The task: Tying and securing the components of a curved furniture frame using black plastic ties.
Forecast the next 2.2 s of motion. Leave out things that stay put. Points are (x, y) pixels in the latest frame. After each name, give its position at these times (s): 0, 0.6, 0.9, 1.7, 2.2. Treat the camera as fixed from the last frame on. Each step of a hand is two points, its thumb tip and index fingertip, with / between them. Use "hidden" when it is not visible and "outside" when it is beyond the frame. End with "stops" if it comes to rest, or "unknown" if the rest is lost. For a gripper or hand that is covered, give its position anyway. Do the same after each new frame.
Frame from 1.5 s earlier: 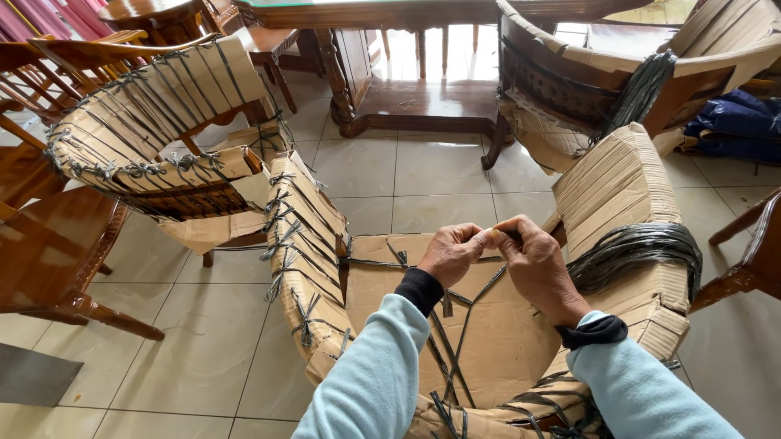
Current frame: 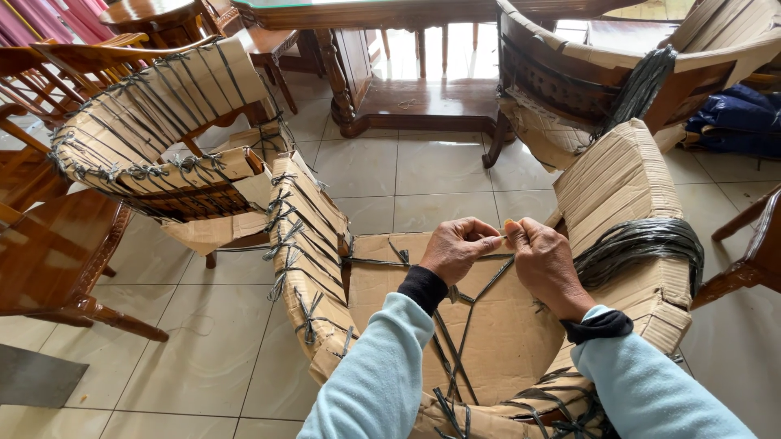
black plastic tie: (503, 237) (501, 232) (502, 235) (498, 261) (446, 311)
left hand: (503, 242)/(500, 236) (500, 241)/(497, 237) (500, 243)/(498, 239) (498, 261)/(494, 260) (460, 304)/(456, 301)
right hand: (508, 220)/(506, 248) (507, 233)/(502, 248) (511, 224)/(509, 248) outside/(775, 277) (591, 384)/(575, 375)

